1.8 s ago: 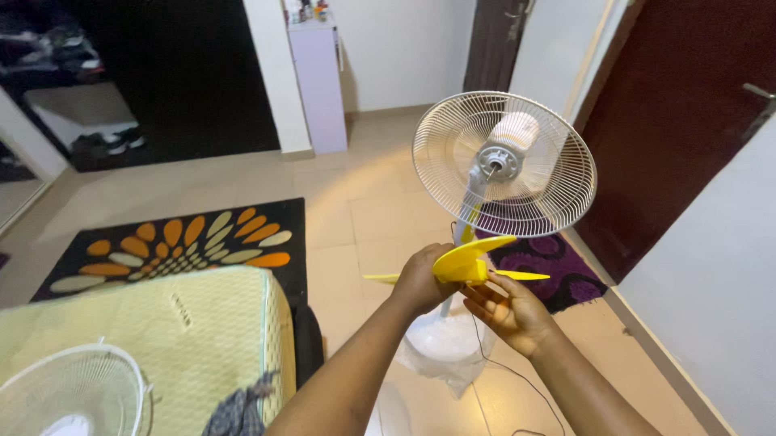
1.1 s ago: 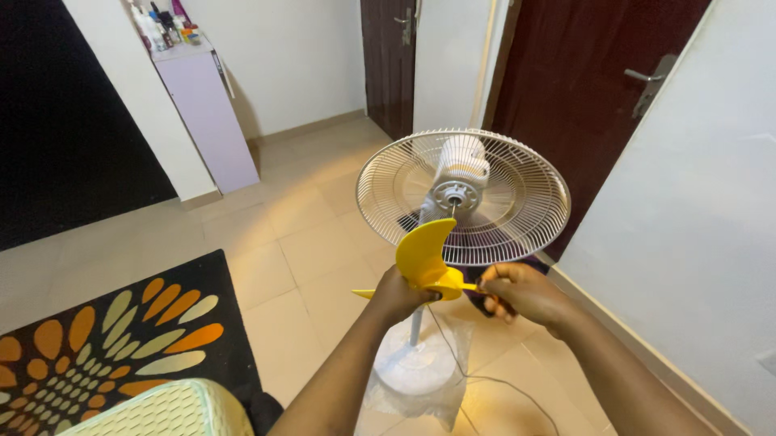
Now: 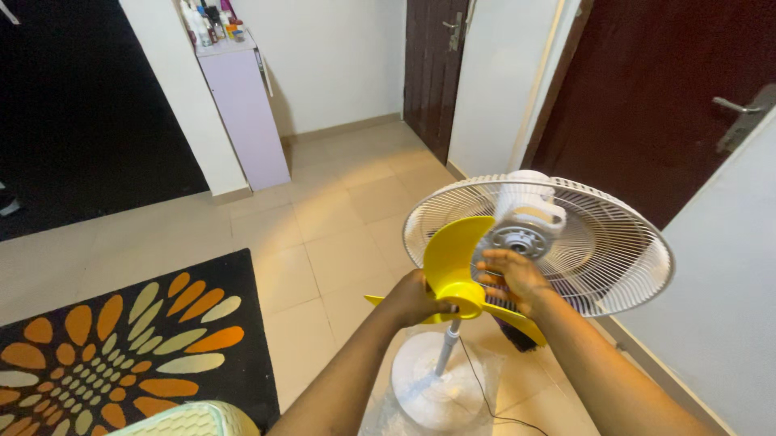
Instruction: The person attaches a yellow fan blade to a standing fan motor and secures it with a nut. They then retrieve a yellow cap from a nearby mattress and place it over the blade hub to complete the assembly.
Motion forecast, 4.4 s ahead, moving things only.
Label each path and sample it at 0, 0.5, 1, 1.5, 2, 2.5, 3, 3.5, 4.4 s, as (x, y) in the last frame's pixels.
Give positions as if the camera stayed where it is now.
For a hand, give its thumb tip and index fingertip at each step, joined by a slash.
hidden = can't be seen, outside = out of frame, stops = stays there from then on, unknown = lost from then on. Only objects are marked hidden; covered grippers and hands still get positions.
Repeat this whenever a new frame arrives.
yellow three-blade fan propeller: (460, 291) (464, 292) (482, 280) (496, 271) (492, 270) (487, 267) (476, 260) (460, 269) (458, 281)
white standing fan with rear grille: (517, 241) (508, 243) (526, 240) (527, 238) (534, 247) stops
left hand: (454, 312)/(453, 288) (452, 309)/(458, 288) (475, 298)/(477, 274) (494, 291)/(481, 261) (495, 285)/(492, 255) (484, 279)/(471, 247) (479, 279)/(469, 268) (496, 265)/(452, 279) (488, 286)/(454, 278)
right hand: (496, 259)/(484, 255) (499, 276)/(489, 271) (518, 259)/(512, 260) (496, 254)/(484, 251) (491, 260)/(483, 264) (487, 267)/(479, 266) (478, 259)/(470, 262) (468, 260)/(470, 264) (462, 256)/(456, 259)

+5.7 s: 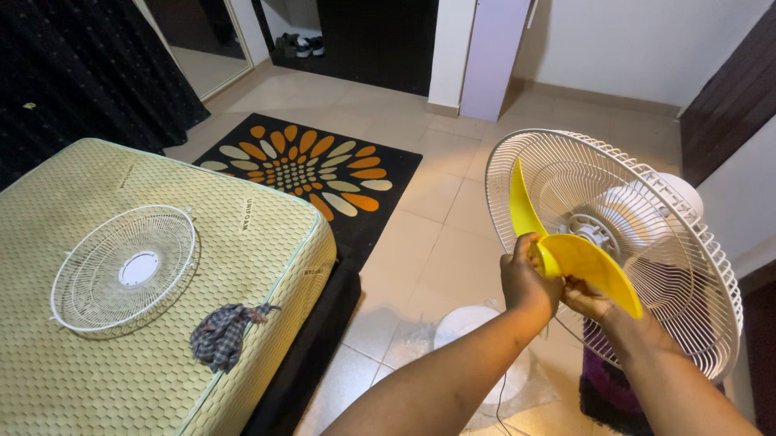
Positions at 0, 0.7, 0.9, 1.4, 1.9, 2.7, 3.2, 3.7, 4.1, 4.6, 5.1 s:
yellow three-blade fan propeller: (553, 256) (561, 255) (560, 253) (559, 254) (556, 252) (556, 253) (558, 252) (569, 252) (573, 244) stops
left hand: (560, 280)/(536, 238) (567, 276)/(549, 239) (570, 273)/(546, 239) (578, 278)/(547, 244) (580, 277)/(547, 244) (580, 275)/(535, 246) (550, 259)/(541, 253) (558, 262)/(551, 257) (564, 262)/(563, 264) stops
right hand: (570, 251)/(563, 250) (568, 248)/(557, 249) (577, 246)/(568, 249) (582, 245)/(574, 248) (586, 244)/(578, 246) (581, 249)/(575, 250) (580, 249)/(575, 251) (624, 252)/(615, 241) (582, 245)/(605, 207) (577, 260)/(567, 237) (576, 262)/(566, 236)

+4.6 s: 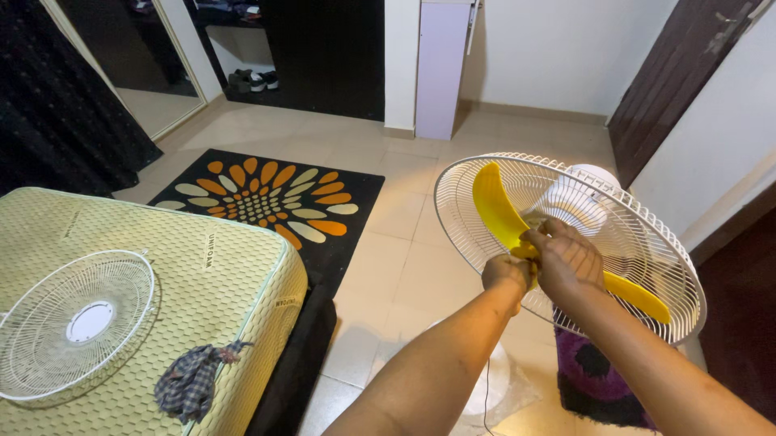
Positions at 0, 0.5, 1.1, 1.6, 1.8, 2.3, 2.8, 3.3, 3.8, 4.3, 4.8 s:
yellow three-blade fan propeller: (529, 248) (528, 248) (531, 251) (534, 254) (529, 249) (534, 253) (533, 252) (533, 252) (534, 250) (533, 250) (539, 263)
left hand: (530, 263)/(527, 271) (525, 265)/(525, 270) (529, 267)/(524, 272) (524, 265)/(520, 268) (521, 261)/(517, 267) (529, 269)/(521, 265) (525, 265)/(514, 260) (503, 248)/(508, 255) (508, 251)/(510, 256) (490, 245)/(514, 251) (482, 261)/(488, 270)
right hand: (536, 261)/(524, 240) (536, 263)/(524, 239) (537, 265)/(533, 238) (529, 344)/(529, 323) (544, 293)/(551, 268) (543, 291)/(558, 234) (542, 336)/(559, 288) (533, 291)/(543, 244) (532, 291)/(538, 245) (514, 293)/(507, 246) (496, 309)/(478, 268)

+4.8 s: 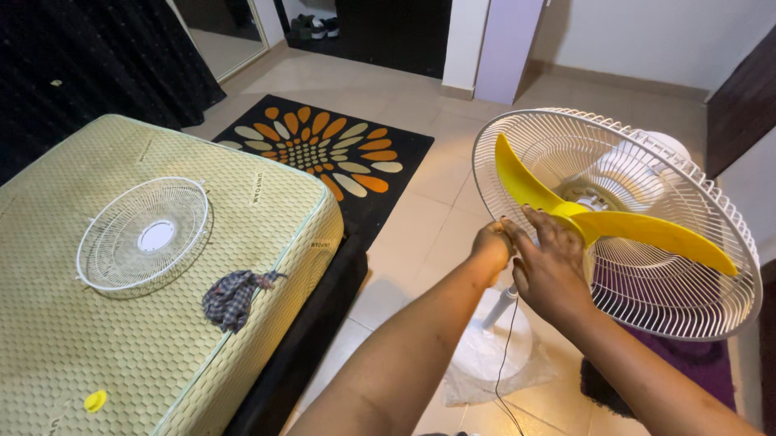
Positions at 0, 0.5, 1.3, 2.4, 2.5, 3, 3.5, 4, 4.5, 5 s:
yellow three-blade fan propeller: (570, 223) (603, 222) stops
small yellow hub cap: (95, 401) (95, 401) (95, 401) (95, 401) (95, 401) (92, 385) (89, 371) outside outside (52, 421)
left hand: (514, 225)/(519, 236) (404, 252)/(409, 248) outside outside outside outside outside (9, 382)/(21, 382) outside/(19, 305) (182, 317)/(214, 324)
right hand: (518, 266)/(507, 224) (444, 287)/(425, 255) (203, 410)/(180, 401) (194, 359)/(186, 346) (193, 361)/(182, 346) (148, 355)/(134, 332) (157, 359)/(156, 346) (50, 354)/(65, 346) (10, 356)/(10, 335) (188, 359)/(197, 336)

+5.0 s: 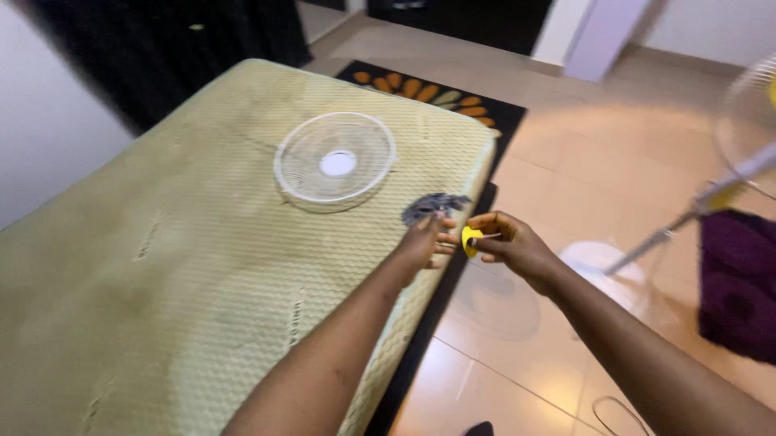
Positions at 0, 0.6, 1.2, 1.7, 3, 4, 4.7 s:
small yellow hub cap: (472, 241) (648, 210) (743, 225) outside outside outside outside
white standing fan with rear grille: (746, 163) (746, 163) (746, 163) (746, 163) outside outside outside
left hand: (439, 213)/(453, 226) (557, 195)/(559, 198) (667, 206)/(669, 207) (763, 162)/(770, 142) outside outside outside
right hand: (475, 239)/(468, 225) (635, 219)/(632, 207) (734, 240)/(736, 231) outside outside outside outside

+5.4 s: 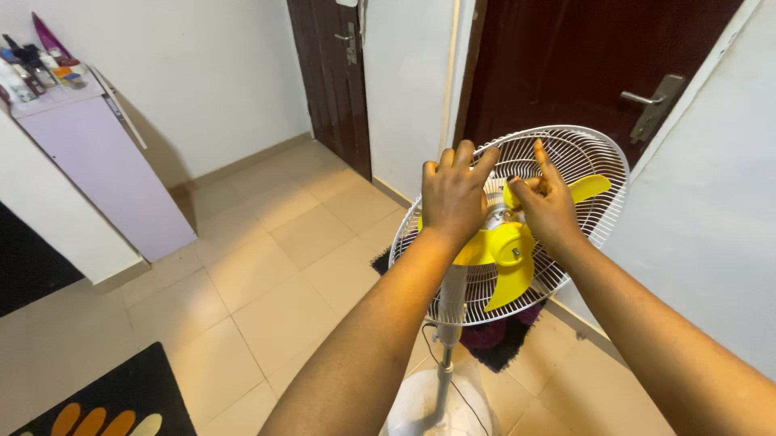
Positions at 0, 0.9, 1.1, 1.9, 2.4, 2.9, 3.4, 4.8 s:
yellow three-blade fan propeller: (509, 243) (509, 243) (509, 243) (504, 232) (507, 229) (508, 230) (500, 228) (502, 233)
small yellow hub cap: (513, 194) (513, 205) (533, 221) (523, 242) (515, 249) (518, 241) (522, 249) (516, 250)
white standing fan with rear grille: (500, 218) (497, 218) (493, 214) (484, 209) stops
left hand: (476, 188)/(492, 152) (454, 184)/(477, 155) (446, 193)/(470, 156) (506, 245)/(517, 226) (490, 236)/(502, 219) (501, 237)/(506, 209) (509, 250)/(508, 239) (505, 259)/(505, 247)
right hand: (511, 182)/(541, 142) (512, 193)/(532, 160) (529, 222)/(537, 207) (516, 244)/(529, 227) (507, 252)/(527, 239) (521, 250)/(526, 239) (517, 255)/(527, 238) (512, 262)/(514, 246)

